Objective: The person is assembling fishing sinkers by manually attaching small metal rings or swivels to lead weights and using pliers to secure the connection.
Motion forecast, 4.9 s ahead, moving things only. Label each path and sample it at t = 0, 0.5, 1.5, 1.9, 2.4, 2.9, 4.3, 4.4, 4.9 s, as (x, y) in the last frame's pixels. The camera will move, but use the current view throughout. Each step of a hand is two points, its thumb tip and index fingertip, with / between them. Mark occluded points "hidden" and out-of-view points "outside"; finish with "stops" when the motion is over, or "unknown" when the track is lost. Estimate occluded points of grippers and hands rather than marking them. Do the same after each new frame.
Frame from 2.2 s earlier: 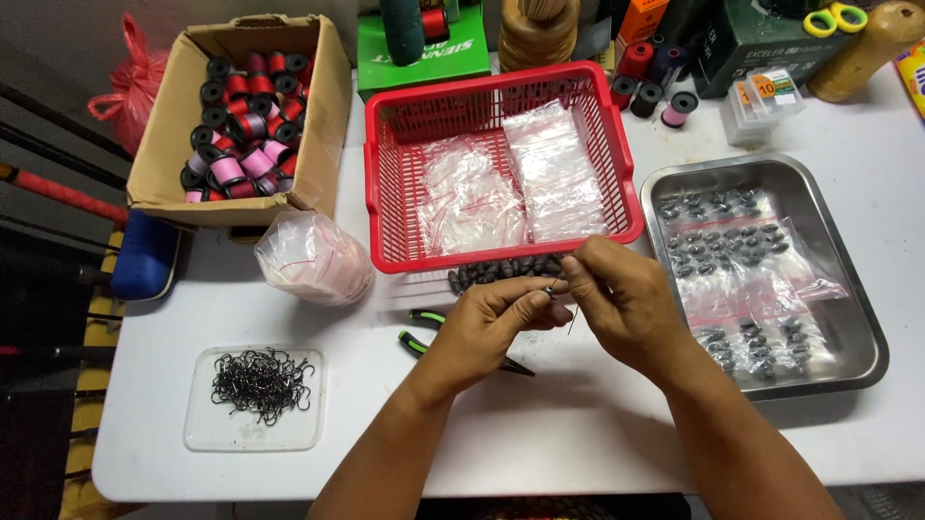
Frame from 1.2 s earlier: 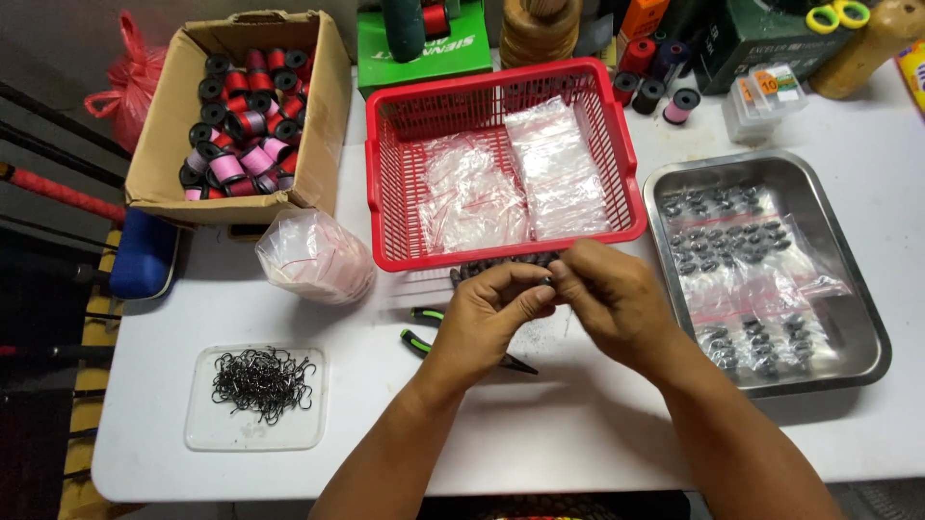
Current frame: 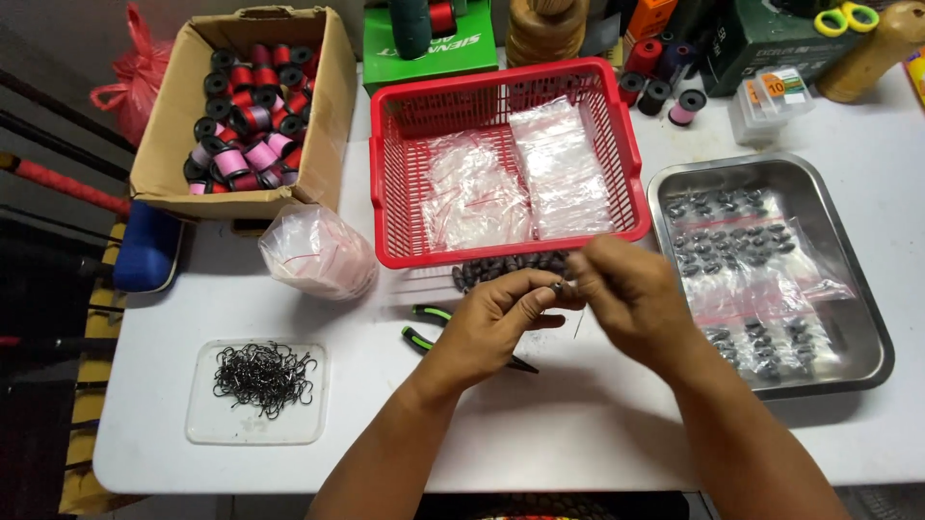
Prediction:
left hand: (551, 287)/(574, 288) (551, 285)/(579, 292) (555, 289)/(560, 276) (553, 289)/(566, 280) (554, 292)/(569, 286) (555, 292)/(565, 283) (555, 292)/(554, 275) (553, 289)/(554, 273) (549, 286)/(547, 268)
right hand: (575, 260)/(580, 291) (580, 250)/(588, 280) (560, 269)/(569, 298) (570, 253)/(575, 286) (564, 260)/(573, 288) (567, 259)/(573, 288) (555, 261)/(568, 296) (555, 260)/(561, 287) (565, 262)/(557, 266)

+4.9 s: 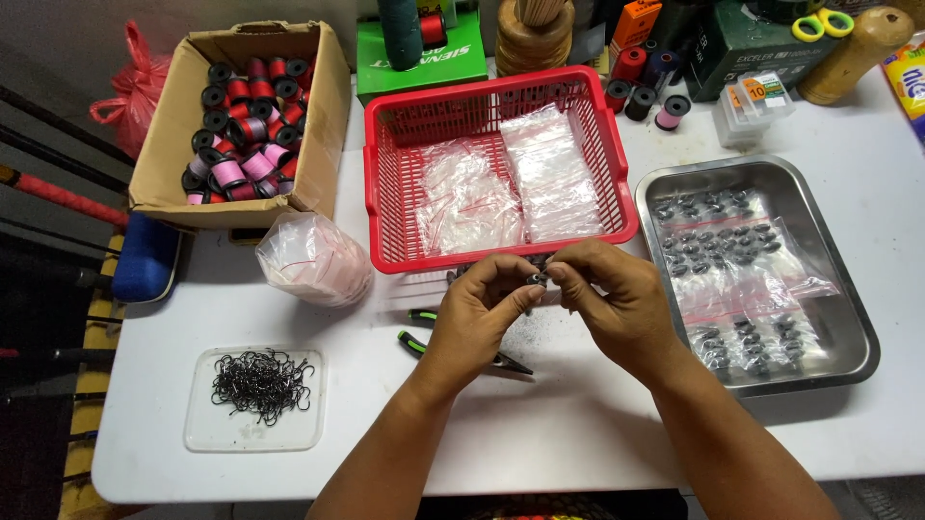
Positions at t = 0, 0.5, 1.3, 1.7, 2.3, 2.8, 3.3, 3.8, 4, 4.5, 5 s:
small gray lead sinker: (536, 280) (537, 279) (537, 278) (535, 279) (549, 285) stops
thin metal wire needle: hidden hidden (549, 300) (549, 305) (557, 310) (570, 312) (570, 312) (571, 322) (561, 319) (565, 314) (569, 309)
left hand: (540, 287)/(538, 269) (542, 288)/(537, 268) (548, 290)/(541, 267) (550, 289)/(544, 272) (546, 287)/(556, 282) (550, 288)/(565, 287) (545, 285)/(564, 289) (546, 285)/(568, 291) (542, 283)/(561, 289) (552, 290)/(571, 297) (543, 285)/(565, 296)
right hand: (554, 263)/(547, 267) (557, 255)/(543, 255) (549, 260)/(534, 256) (545, 265)/(534, 266) (553, 262)/(544, 279) (557, 264)/(553, 296) (563, 260)/(566, 294) (553, 262)/(555, 295) (551, 263)/(557, 297) (560, 260)/(563, 294) (568, 257)/(562, 281)

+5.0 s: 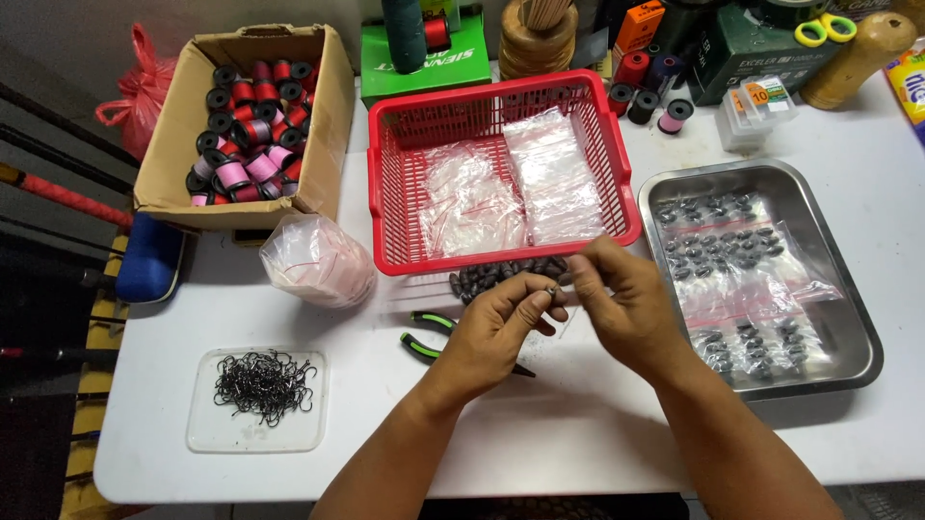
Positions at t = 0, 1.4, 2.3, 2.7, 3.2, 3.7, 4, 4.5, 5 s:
left hand: (546, 288)/(568, 299) (559, 297)/(556, 284) (548, 291)/(563, 286) (549, 291)/(566, 291) (553, 300)/(565, 294) (554, 296)/(552, 281) (550, 290)/(554, 284) stops
right hand: (571, 260)/(565, 284) (561, 262)/(563, 285) (567, 262)/(565, 292) (570, 259)/(569, 287) (570, 258)/(572, 281) (554, 266)/(561, 296) (572, 246)/(575, 279) (553, 271)/(552, 303) (556, 267)/(556, 300)

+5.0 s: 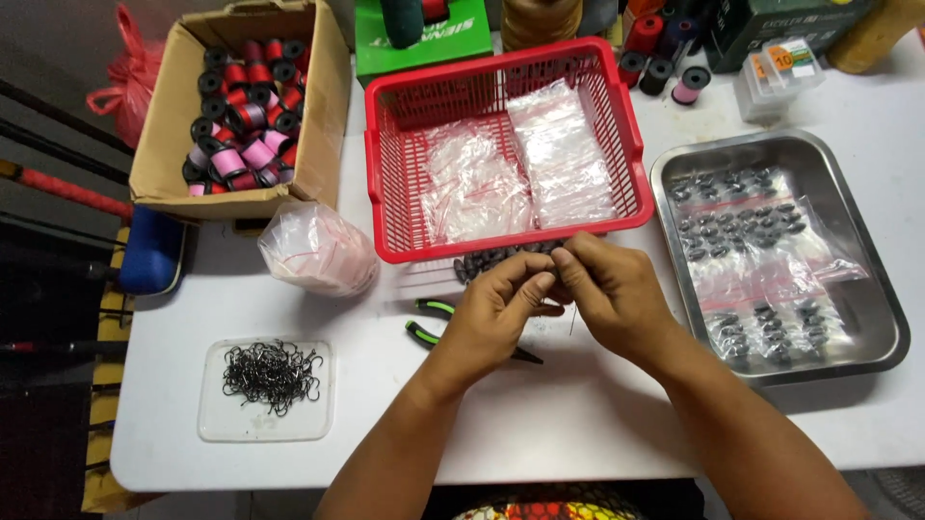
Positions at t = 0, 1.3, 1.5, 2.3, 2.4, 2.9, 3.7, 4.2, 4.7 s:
thin metal wire needle: (574, 312) (576, 316) (578, 309) hidden hidden hidden (573, 281) (573, 293) (573, 301)
left hand: (549, 274)/(567, 271) (552, 277)/(579, 280) (553, 276)/(575, 274) (552, 275)/(549, 258) (553, 277)/(548, 258) (555, 276)/(549, 260) (557, 272)/(557, 260) stops
right hand: (562, 250)/(563, 285) (559, 250)/(559, 289) (563, 247)/(567, 281) (567, 252)/(559, 247) (565, 255)/(555, 249) (566, 258)/(554, 247) (569, 250)/(564, 250) (567, 253)/(558, 254) (557, 258)/(553, 261)

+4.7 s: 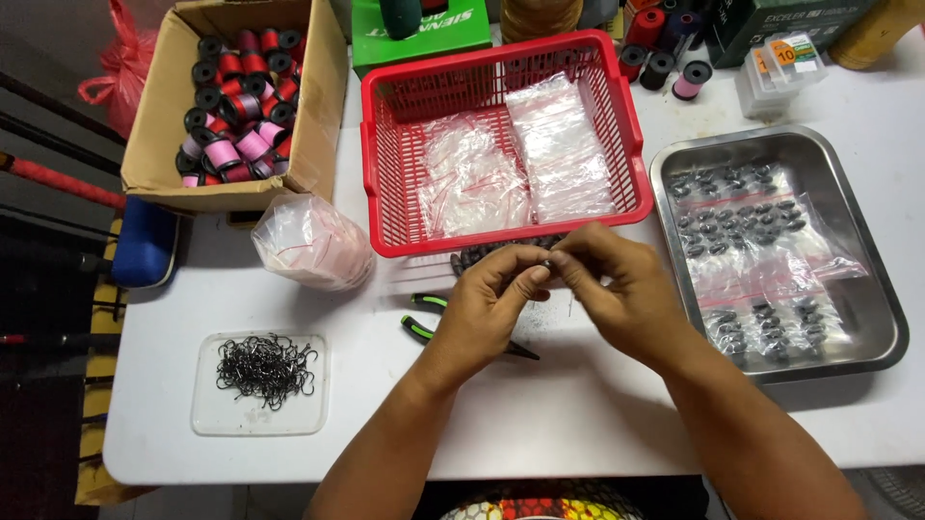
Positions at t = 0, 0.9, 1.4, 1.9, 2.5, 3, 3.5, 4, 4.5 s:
thin metal wire needle: (571, 298) (578, 285) (569, 290) (571, 292) (566, 294) (565, 295) (563, 297) (565, 271) (564, 270)
right hand: (554, 254)/(551, 258) (571, 241)/(565, 244) (553, 254)/(552, 259) (556, 252)/(550, 253) (557, 252)/(553, 260) (556, 253)/(550, 257) (552, 253)/(551, 259) (568, 241)/(561, 245) (567, 241)/(558, 241)

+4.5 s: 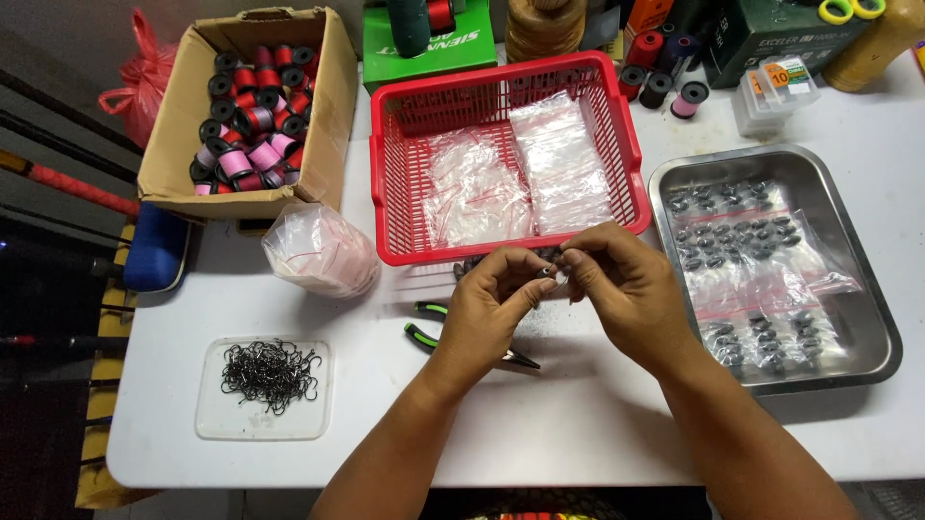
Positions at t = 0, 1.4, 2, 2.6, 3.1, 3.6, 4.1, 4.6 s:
thin metal wire needle: (567, 279) (566, 293) (561, 303) (605, 249) hidden hidden hidden (614, 228)
left hand: (552, 280)/(547, 266) (550, 272)/(563, 266) (554, 280)/(562, 272) (549, 274)/(562, 261) (545, 273)/(550, 247) (537, 273)/(543, 254) stops
right hand: (569, 251)/(561, 251) (571, 245)/(567, 250) (555, 268)/(557, 272) (626, 233)/(618, 234) (592, 278)/(566, 237) (576, 287)/(529, 243) (600, 276)/(575, 241) (634, 236)/(627, 223)

